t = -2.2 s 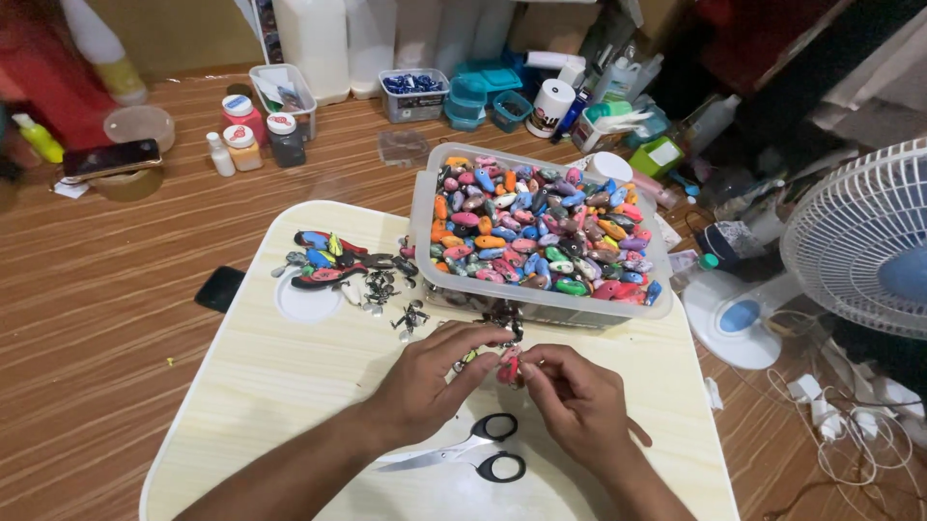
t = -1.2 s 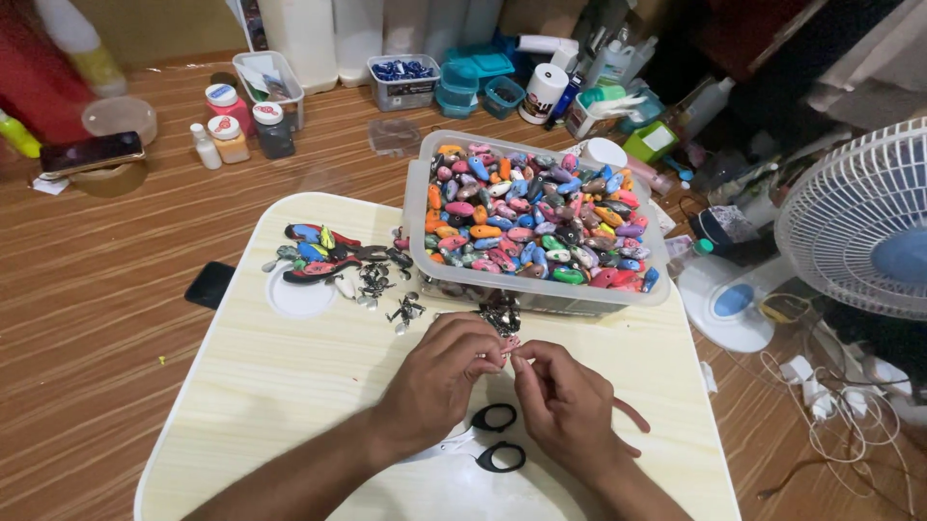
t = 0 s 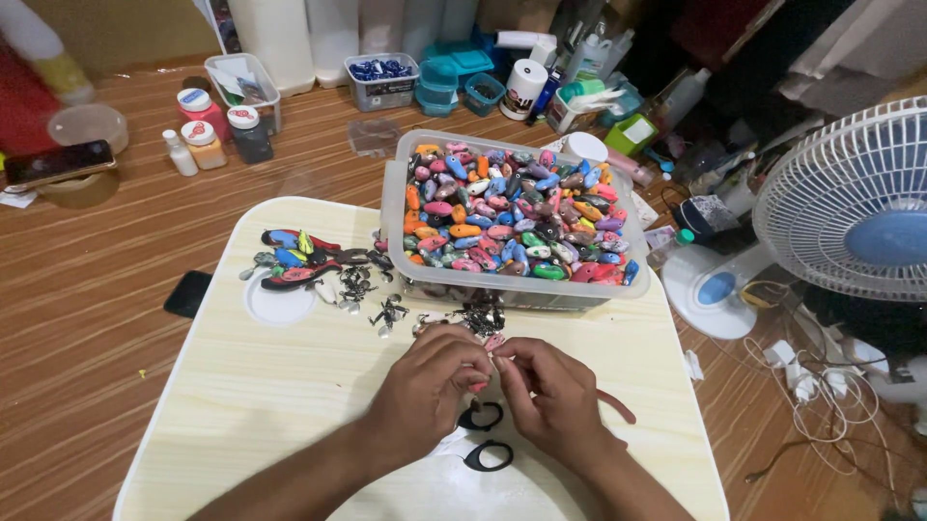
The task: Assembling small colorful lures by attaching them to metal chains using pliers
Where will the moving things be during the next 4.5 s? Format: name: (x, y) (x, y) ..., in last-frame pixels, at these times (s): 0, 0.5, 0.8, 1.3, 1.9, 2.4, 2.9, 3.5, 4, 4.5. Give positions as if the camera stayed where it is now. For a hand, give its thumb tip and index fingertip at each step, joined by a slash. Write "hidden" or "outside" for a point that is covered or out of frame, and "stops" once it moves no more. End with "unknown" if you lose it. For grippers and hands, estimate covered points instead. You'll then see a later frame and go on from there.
pink fishing lure: (479, 384) (474, 352) (472, 370) (471, 359) (480, 346) (484, 371) (479, 369) (484, 361) stops
left hand: (470, 379)/(481, 374) (476, 368)/(457, 348) (480, 383)/(449, 376) (472, 367)/(450, 364) (475, 366)/(470, 336) (478, 370)/(491, 355) (473, 359)/(475, 361) (478, 375)/(492, 352) stops
right hand: (503, 366)/(498, 352) (507, 360)/(507, 343) (493, 370)/(486, 357) (515, 373)/(505, 361) (497, 371)/(491, 369) (502, 369)/(501, 376) (492, 384)/(489, 368) (507, 380)/(508, 359) stops

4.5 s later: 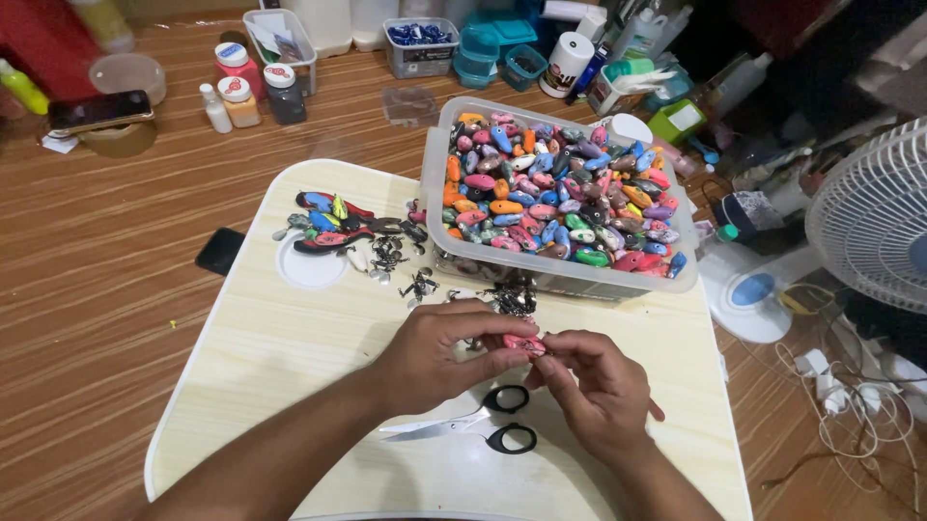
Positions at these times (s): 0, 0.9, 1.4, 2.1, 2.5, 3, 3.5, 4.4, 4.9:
pink fishing lure: (524, 344) (508, 337) (519, 336) (533, 374) (538, 381) (542, 393) (534, 393) (520, 335) (527, 351)
red-handled needle-nose pliers: (653, 408) (653, 408) (599, 390) (615, 410) (615, 413) (616, 418) (606, 414) (614, 384) (595, 364)
left hand: (517, 360)/(532, 335) (510, 349)/(510, 337) (514, 353)/(524, 328) (537, 390)/(557, 370) (536, 400)/(564, 373) (538, 406)/(571, 387) (530, 406)/(557, 391) (514, 349)/(535, 332) (517, 338)/(532, 335)
right hand: (542, 369)/(548, 341) (548, 362)/(551, 322) (613, 422)/(617, 383) (616, 423)/(602, 402) (605, 425)/(597, 412) (610, 430)/(613, 442) (609, 426)/(605, 434) (618, 404)/(610, 381) (595, 379)/(596, 348)

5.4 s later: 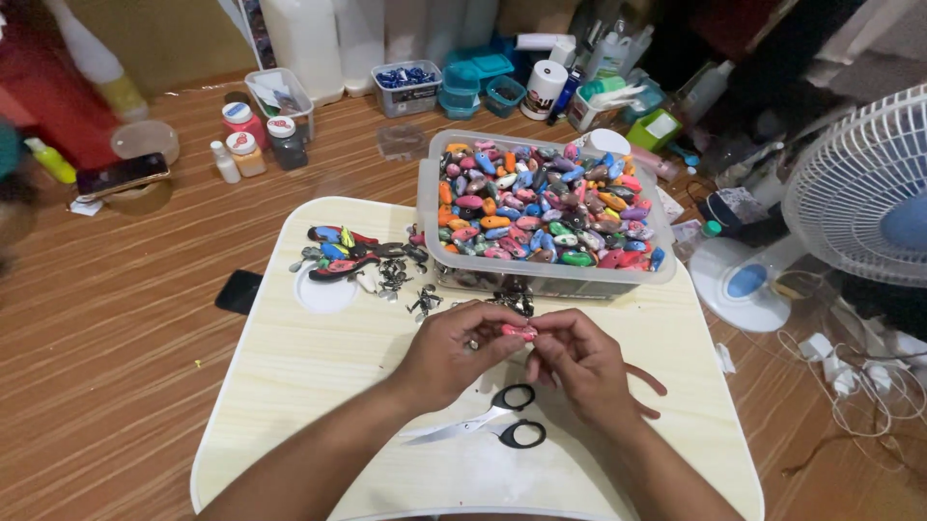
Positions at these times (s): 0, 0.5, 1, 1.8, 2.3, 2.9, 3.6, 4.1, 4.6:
left hand: (521, 344)/(521, 323) (515, 343)/(523, 327) (514, 342)/(522, 329) (517, 348)/(525, 330) (508, 338)/(530, 330) (518, 349)/(530, 328) (510, 340)/(524, 319) (511, 342)/(522, 323) (503, 329)/(517, 307)
right hand: (545, 342)/(535, 323) (536, 349)/(531, 333) (535, 354)/(532, 331) (537, 357)/(537, 334) (552, 354)/(546, 329) (537, 360)/(540, 335) (527, 372)/(548, 351) (528, 371)/(546, 350) (532, 353)/(535, 342)

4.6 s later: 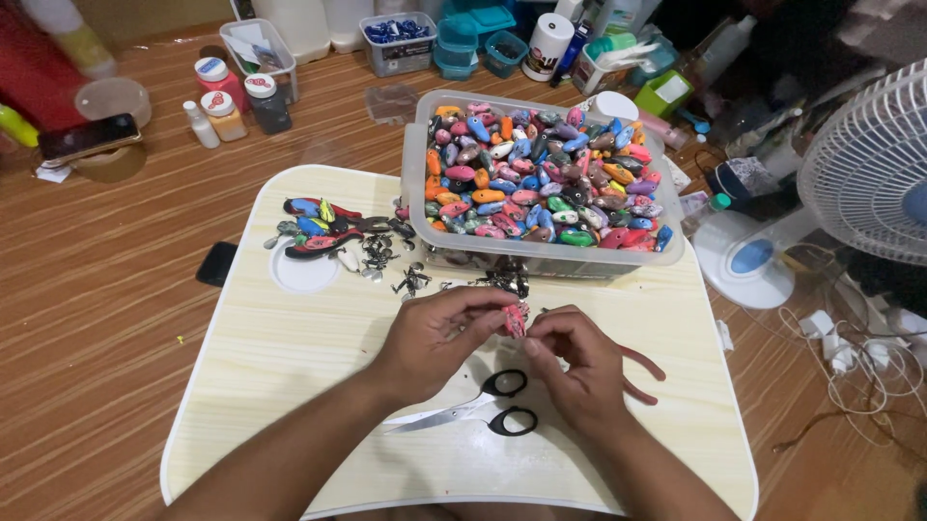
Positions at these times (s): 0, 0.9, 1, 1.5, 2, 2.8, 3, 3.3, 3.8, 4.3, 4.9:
left hand: (497, 324)/(512, 300) (509, 348)/(503, 291) (508, 343)/(499, 293) (514, 331)/(509, 296) (514, 345)/(514, 287) (516, 345)/(523, 329) (513, 345)/(522, 320) (511, 344)/(521, 328) (508, 347)/(519, 320) (505, 352)/(515, 325) (495, 332)/(512, 306)
right hand: (528, 348)/(532, 335) (521, 337)/(514, 333) (517, 335)/(513, 331) (521, 319)/(517, 317) (543, 331)/(532, 328) (534, 356)/(536, 328) (535, 355)/(537, 328) (536, 353)/(540, 331) (535, 349)/(543, 323) (532, 358)/(543, 330) (527, 362)/(548, 341)

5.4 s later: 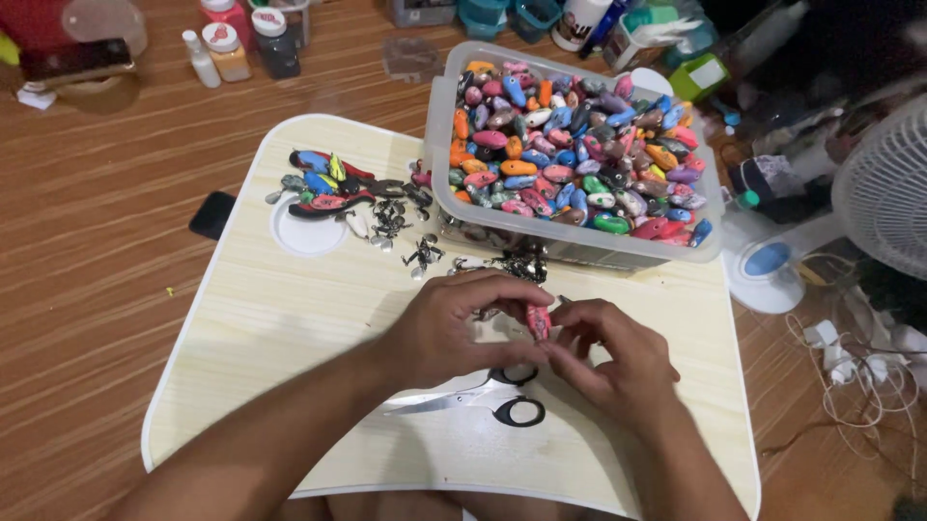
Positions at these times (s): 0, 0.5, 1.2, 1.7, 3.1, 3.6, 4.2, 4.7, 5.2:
pink fishing lure: (539, 323) (540, 349) (543, 380) (542, 387) (539, 374) (539, 334) (563, 355) (548, 333) (539, 327)
red-handled needle-nose pliers: (608, 331) (618, 347) (647, 404) (651, 413) (642, 393) (627, 354) (625, 337) (595, 305) (595, 305)
left hand: (534, 364)/(546, 303) (544, 376)/(563, 336) (541, 423)/(558, 381) (541, 419)/(554, 389) (549, 394)/(553, 374) (550, 370)/(561, 324) (556, 373)/(566, 333) (543, 357)/(559, 323) (535, 343)/(546, 318)
right hand: (544, 351)/(560, 323) (624, 381)/(640, 348) (655, 426)/(655, 404) (666, 435)/(659, 408) (649, 372)/(672, 378) (627, 374)/(633, 346) (613, 334)/(615, 298) (565, 346)/(568, 323) (554, 352)/(561, 324)

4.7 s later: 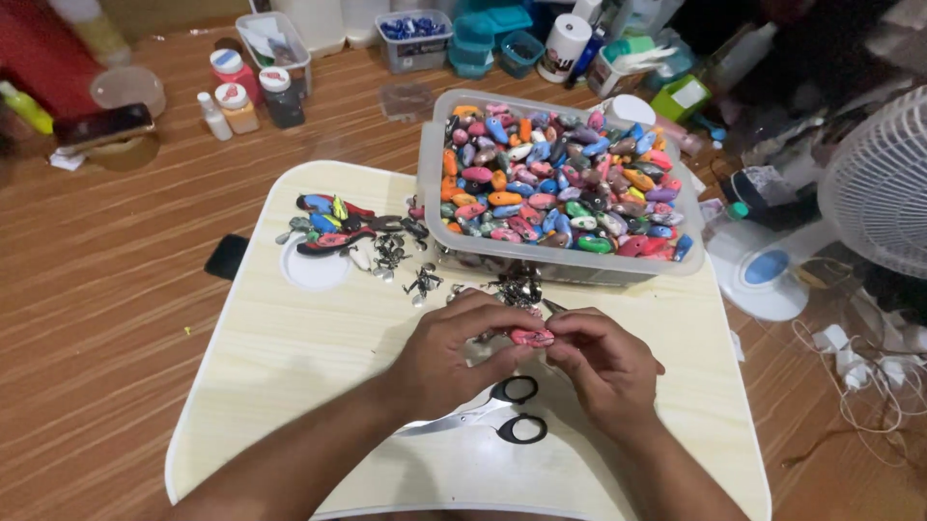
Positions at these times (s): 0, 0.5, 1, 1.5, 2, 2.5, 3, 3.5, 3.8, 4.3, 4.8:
left hand: (525, 358)/(538, 326) (518, 346)/(527, 323) (514, 346)/(523, 309) (517, 350)/(523, 315) (517, 349)/(518, 316) (518, 348)/(513, 323) (517, 345)/(515, 323) (515, 341)/(520, 320) (516, 342)/(520, 317) (516, 344)/(524, 309) (511, 339)/(518, 289)
right hand: (551, 350)/(552, 329) (541, 357)/(546, 330) (542, 356)/(550, 330) (544, 355)/(551, 330) (536, 362)/(546, 323) (536, 353)/(551, 338) (533, 352)/(548, 329) (528, 357)/(533, 324) (541, 351)/(547, 328) (544, 359)/(555, 331) (537, 362)/(553, 345)

